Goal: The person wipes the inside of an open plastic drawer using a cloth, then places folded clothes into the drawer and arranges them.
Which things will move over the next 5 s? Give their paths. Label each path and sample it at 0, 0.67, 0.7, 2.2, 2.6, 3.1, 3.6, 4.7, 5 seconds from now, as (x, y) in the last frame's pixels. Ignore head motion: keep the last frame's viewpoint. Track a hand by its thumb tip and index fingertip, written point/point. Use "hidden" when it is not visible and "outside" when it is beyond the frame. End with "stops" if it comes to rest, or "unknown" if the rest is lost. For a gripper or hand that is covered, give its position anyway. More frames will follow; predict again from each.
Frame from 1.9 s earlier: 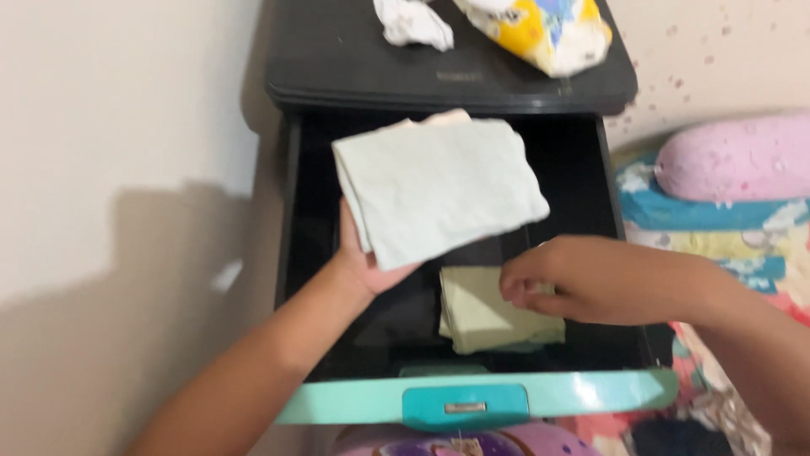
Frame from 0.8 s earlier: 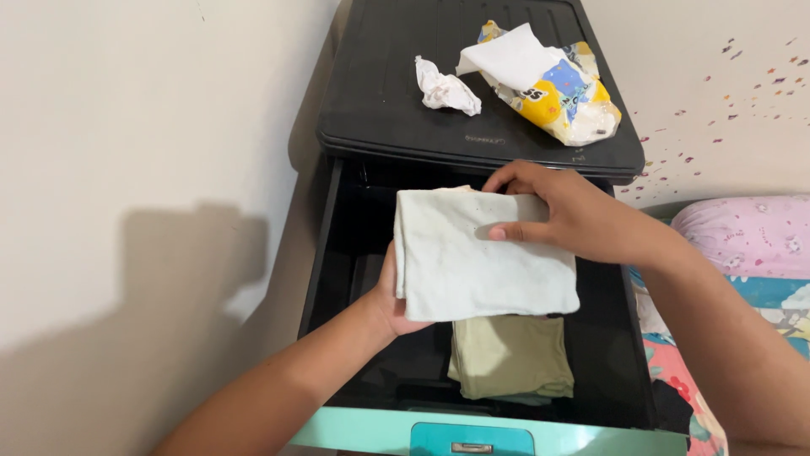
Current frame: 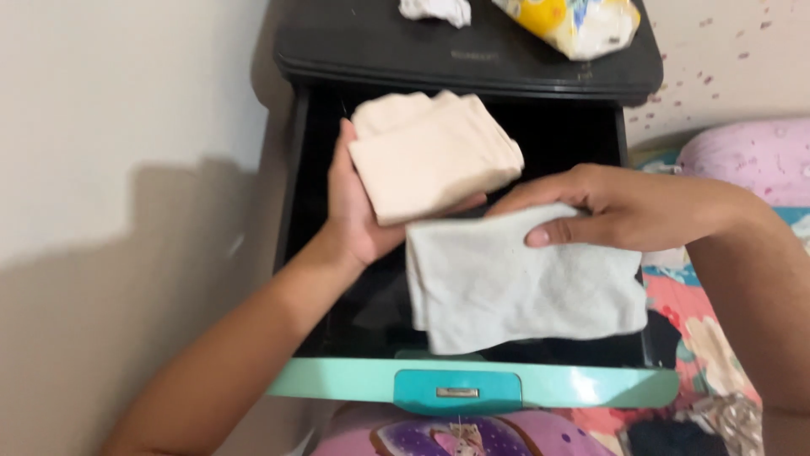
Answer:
pale mint folded cloth: (524, 279) (504, 290) (504, 291) (511, 292) (507, 313) stops
cream folded cloth: hidden (508, 164) (508, 163) (452, 159) hidden hidden (593, 55) (533, 306) (531, 301)
left hand: (344, 118)/(435, 110) (358, 118)/(457, 114) (358, 119)/(458, 114) (358, 119)/(457, 115) (367, 124)/(455, 123) (379, 130)/(467, 138) (441, 143)/(457, 167) (475, 266)/(466, 253) (472, 270)/(465, 252)
right hand: (526, 241)/(483, 222) (524, 263)/(498, 253) (526, 261)/(498, 253) (507, 259)/(501, 251) (501, 283)/(482, 248) (491, 217)/(441, 160) (557, 87)/(539, 71) (539, 287)/(516, 238) (536, 279)/(506, 227)

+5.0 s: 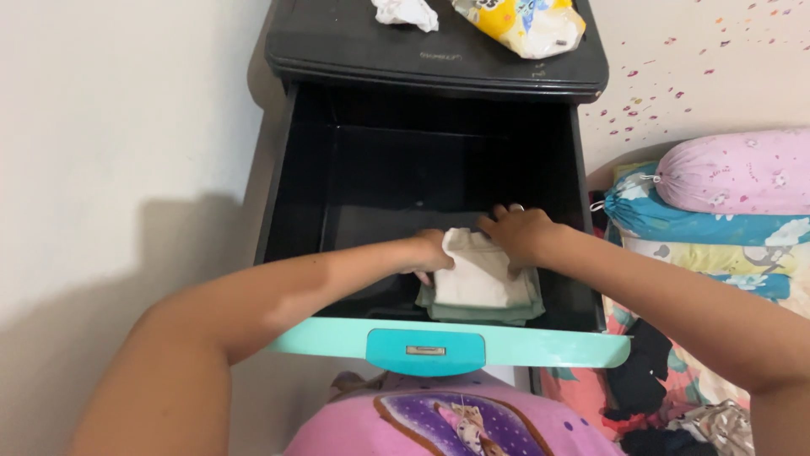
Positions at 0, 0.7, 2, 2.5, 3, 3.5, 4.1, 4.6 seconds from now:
cream folded cloth: (485, 271) (474, 289) (479, 278) (483, 262) (433, 234) stops
left hand: (454, 267)/(450, 252) (452, 283)/(468, 240) (457, 312)/(495, 295) (457, 306)/(499, 288) (500, 265)/(511, 243) (675, 300)/(683, 278) (705, 399)/(725, 378) (665, 415)/(693, 407)
right hand: (512, 272)/(484, 225) (522, 326)/(506, 326) (490, 390)/(450, 335) outside/(336, 443) outside outside (774, 440)/(765, 434) (706, 445)/(699, 446)

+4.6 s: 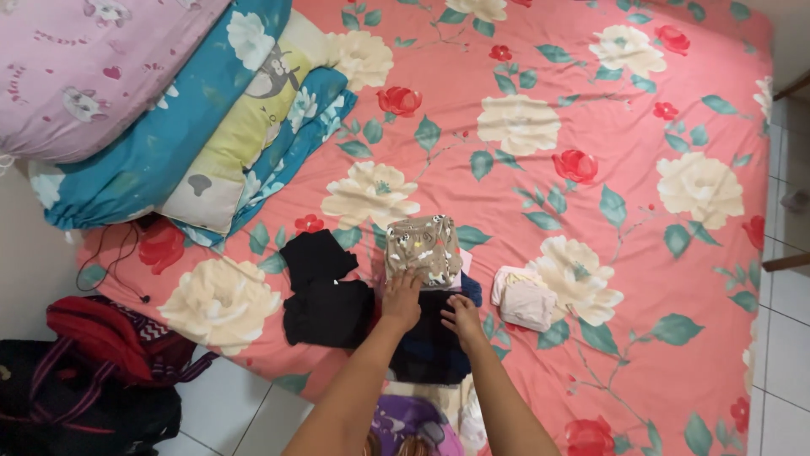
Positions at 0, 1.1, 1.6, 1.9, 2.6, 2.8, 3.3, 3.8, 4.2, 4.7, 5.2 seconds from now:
brown panda-print pants: (423, 251) (451, 247) (372, 325) outside hidden hidden hidden outside outside outside outside
left hand: (416, 305)/(421, 273) (445, 290)/(412, 264) (291, 391)/(332, 346) outside unknown
right hand: (452, 293)/(452, 290) (454, 265)/(444, 250) (449, 384)/(392, 334) outside unknown

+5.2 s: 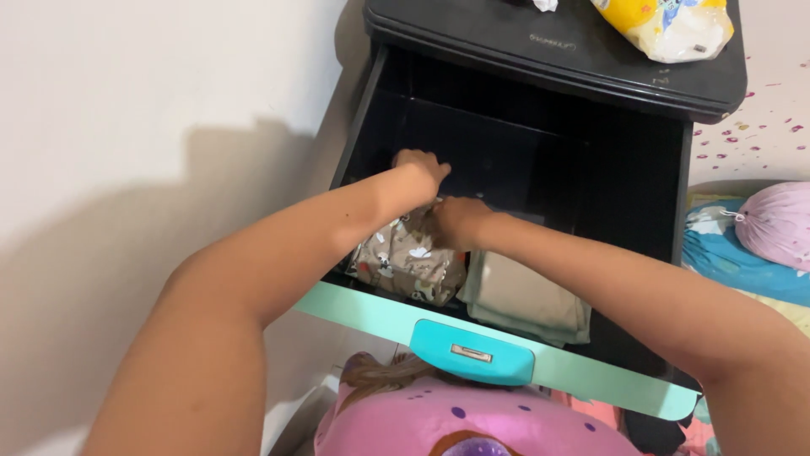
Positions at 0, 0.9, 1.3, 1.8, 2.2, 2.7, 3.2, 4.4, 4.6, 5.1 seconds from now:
brown panda-print pants: (410, 256) (415, 265) (427, 262) stops
left hand: (418, 201)/(431, 178) (408, 255)/(401, 252) (499, 319)/(512, 314) outside outside outside outside (778, 447)/outside outside outside
right hand: (438, 253)/(438, 244) (473, 267)/(463, 267) (565, 324)/(543, 324) outside outside outside outside outside outside outside

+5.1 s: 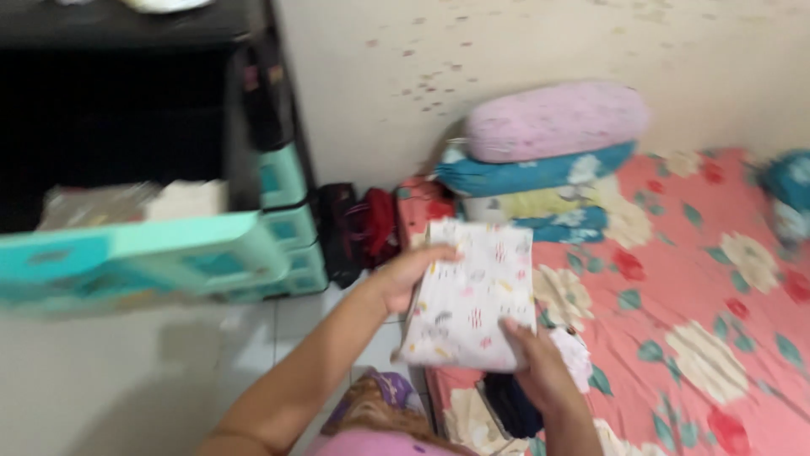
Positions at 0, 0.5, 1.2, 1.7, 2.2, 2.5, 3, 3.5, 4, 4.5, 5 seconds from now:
white patterned folded garment: (473, 294) (135, 167) (88, 246) (118, 276) (112, 284) (107, 279) (109, 273) (53, 221) stops
left hand: (457, 258)/(475, 261) (111, 125)/(133, 101) (97, 225)/(95, 209) (127, 255)/(141, 248) (140, 244)/(155, 233) (157, 236)/(170, 230) (150, 238)/(167, 232) (238, 119)/(252, 66) (557, 242)/(614, 201) (631, 335)/(681, 304) (528, 364)/(542, 340)
right hand: (510, 325)/(497, 309) (182, 173)/(188, 163) (114, 240)/(156, 187) (133, 277)/(165, 212) (140, 283)/(153, 260) (120, 313)/(110, 306) (122, 291)/(103, 287) (228, 126)/(235, 79) (549, 237)/(604, 212) (632, 317)/(679, 308) (553, 366)/(575, 362)

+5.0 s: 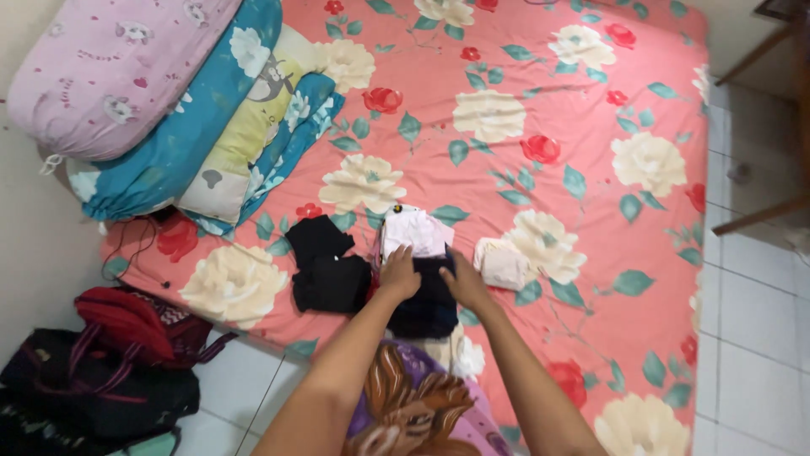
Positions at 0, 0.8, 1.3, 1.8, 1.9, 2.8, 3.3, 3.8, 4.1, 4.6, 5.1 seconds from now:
light pink folded clothes: (415, 233) (416, 240) (432, 196) (441, 199) (445, 199) outside hidden hidden hidden outside outside
left hand: (419, 275)/(409, 244) (408, 255)/(402, 258) (403, 215)/(416, 220) (398, 195)/(439, 190) (396, 199)/(434, 190) outside unknown
right hand: (440, 268)/(449, 245) (399, 277)/(417, 251) (434, 230)/(437, 209) (436, 266)/(435, 210) (438, 268)/(437, 209) outside unknown

